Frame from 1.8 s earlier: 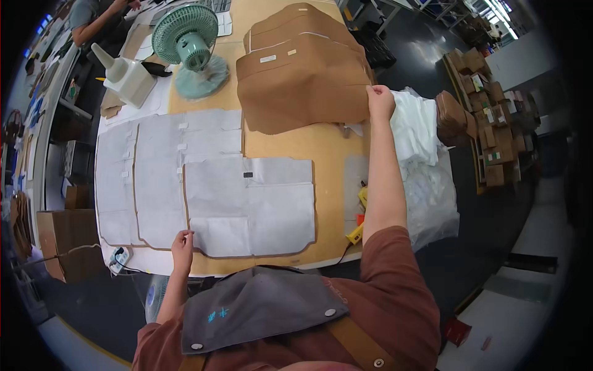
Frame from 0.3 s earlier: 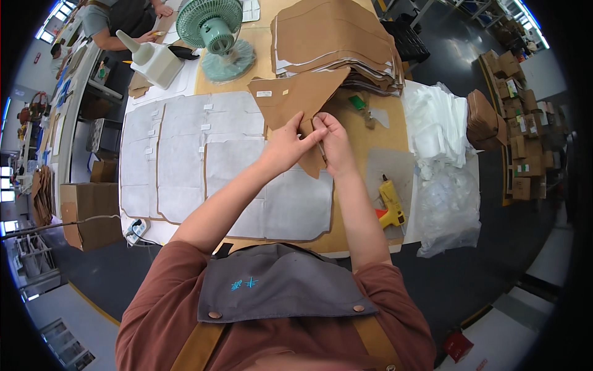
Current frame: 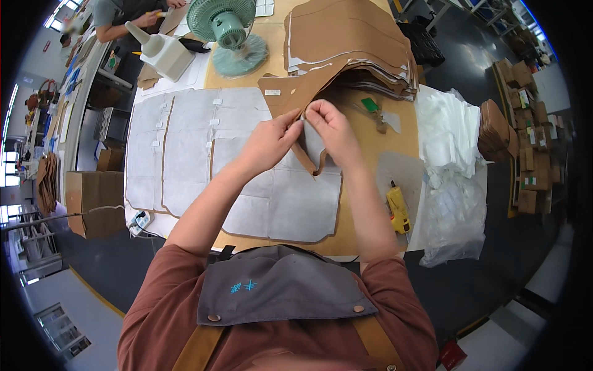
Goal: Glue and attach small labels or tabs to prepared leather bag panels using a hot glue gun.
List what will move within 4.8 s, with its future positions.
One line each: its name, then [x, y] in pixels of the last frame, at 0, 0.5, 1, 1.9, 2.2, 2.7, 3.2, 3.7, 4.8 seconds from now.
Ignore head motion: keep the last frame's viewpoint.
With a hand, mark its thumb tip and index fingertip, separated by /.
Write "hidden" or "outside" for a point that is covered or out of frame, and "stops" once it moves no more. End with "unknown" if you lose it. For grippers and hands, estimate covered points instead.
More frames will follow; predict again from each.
brown leather panel with white backing: [295, 96] [194, 96] [171, 174] [263, 219] [269, 216] [271, 215] [238, 203] stops
brown leather panel with white backing: [315, 145] [352, 69] [356, 70] [356, 70] [356, 70] [351, 57] [306, 55] [270, 230] [242, 263]
left hand: [300, 123]/[299, 115] [125, 104]/[133, 98] [68, 189]/[67, 172] [218, 216]/[220, 221] [221, 214]/[221, 216] [214, 237]/[219, 240] [231, 218]/[242, 226] [202, 217]/[221, 228] [202, 305]/[199, 297]
right hand: [309, 112]/[305, 114] [424, 1]/[426, 1] [303, 150]/[295, 143] [340, 224]/[343, 220] [341, 224]/[344, 222] [378, 93]/[378, 97] [356, 46]/[345, 44] [289, 274]/[284, 276] [281, 198]/[288, 171]

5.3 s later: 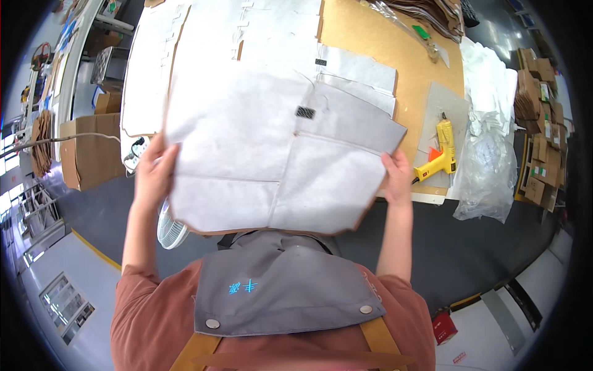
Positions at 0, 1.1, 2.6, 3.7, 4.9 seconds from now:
brown leather panel with white backing: [347, 87] [347, 87] [318, 93] [330, 73] [330, 73]
brown leather panel with white backing: [283, 153] [308, 158] [309, 153] [321, 132] [320, 132]
brown leather panel with white backing: [318, 58] [318, 58] [323, 63] [333, 44] [333, 44]
left hand: [176, 146]/[178, 131] [222, 124]/[217, 114] [241, 58]/[236, 62] [258, 72]/[244, 56] [314, 135]/[329, 149]
right hand: [383, 155]/[382, 144] [391, 141]/[407, 134] [388, 107]/[389, 113] [394, 98]/[412, 94] [308, 175]/[309, 164]

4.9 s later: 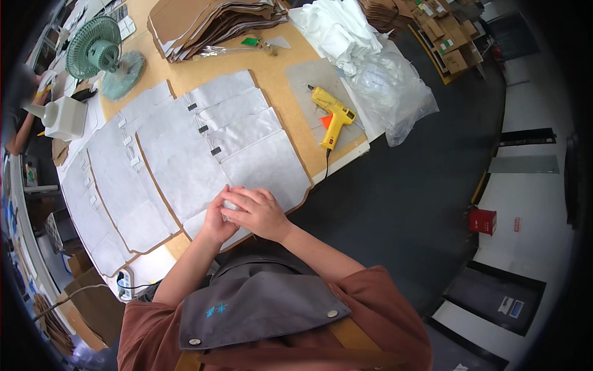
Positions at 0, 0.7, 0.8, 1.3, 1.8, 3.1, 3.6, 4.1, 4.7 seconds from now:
yellow hot glue gun: [334, 113] [334, 113] [334, 113] [334, 113] [328, 109] [263, 162] [244, 159] stops
bunch of small white tabs: [230, 205] [245, 208] [241, 213] [220, 235] [245, 244] hidden hidden hidden hidden
left hand: [222, 186]/[239, 187] [235, 188]/[252, 189] [230, 186]/[248, 185] [204, 215]/[220, 229] [247, 229]/[250, 231] [193, 199]/[193, 194] [184, 198]/[182, 186] stops
right hand: [235, 217]/[228, 210] [245, 203]/[249, 198] [242, 199]/[242, 191] [327, 139]/[339, 141] [322, 124]/[323, 121] [285, 178]/[276, 167] [258, 174]/[260, 173] [260, 175]/[260, 173] [263, 177]/[261, 169]

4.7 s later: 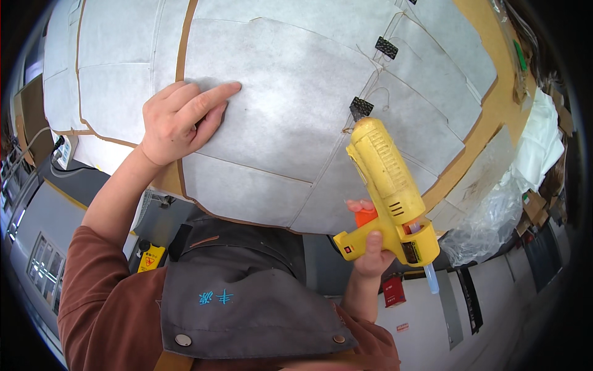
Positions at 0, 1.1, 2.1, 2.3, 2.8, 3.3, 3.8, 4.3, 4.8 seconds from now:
yellow hot glue gun: [389, 193] [392, 185] [400, 183] [396, 187] [390, 181] [397, 186] [391, 180] [399, 179] [398, 180]
right hand: [375, 233]/[378, 201] [378, 229]/[379, 195] [385, 228]/[387, 193] [380, 231]/[381, 196] [376, 230]/[376, 192] [382, 230]/[380, 197] [375, 229]/[381, 189] [383, 228]/[383, 193] [382, 230]/[381, 195]

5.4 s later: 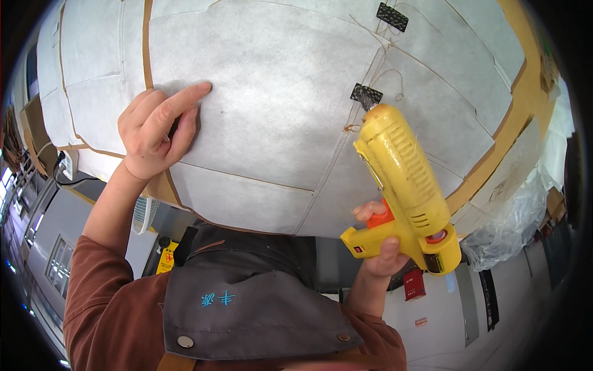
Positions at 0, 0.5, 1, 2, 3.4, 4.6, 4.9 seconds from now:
right hand: [389, 242]/[394, 193] [390, 242]/[397, 193] [402, 244]/[402, 199] [398, 250]/[399, 199] [402, 244]/[393, 201] [381, 247]/[381, 202] [395, 249]/[396, 201]

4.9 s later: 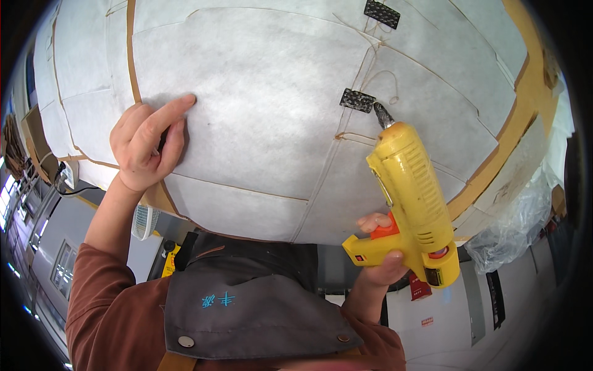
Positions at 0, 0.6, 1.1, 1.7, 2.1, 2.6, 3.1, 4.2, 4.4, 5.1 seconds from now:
yellow hot glue gun: [411, 200] [411, 206] [491, 220] stops
bunch of small white tabs: hidden hidden hidden [299, 211] [300, 216] [293, 205] [246, 133] hidden hidden hidden
small white rectangular tab: hidden hidden hidden hidden hidden [308, 218] [366, 113] [358, 97] [359, 95] [352, 96]
left hand: [174, 116]/[188, 97] [166, 115]/[181, 95] [170, 133]/[176, 93] [321, 204]/[341, 153] [329, 217]/[343, 152] [318, 201]/[343, 156] [292, 125]/[297, 108] [299, 112]/[348, 98] [298, 110]/[350, 98] [297, 108]/[344, 99]
right hand: [393, 259]/[394, 208] [411, 255]/[397, 206] [490, 236]/[489, 213] [458, 234]/[458, 228] [329, 229]/[355, 218] [319, 216]/[337, 216] [374, 128]/[385, 136] [343, 138]/[367, 109] [342, 135]/[358, 106] [339, 130]/[356, 101]

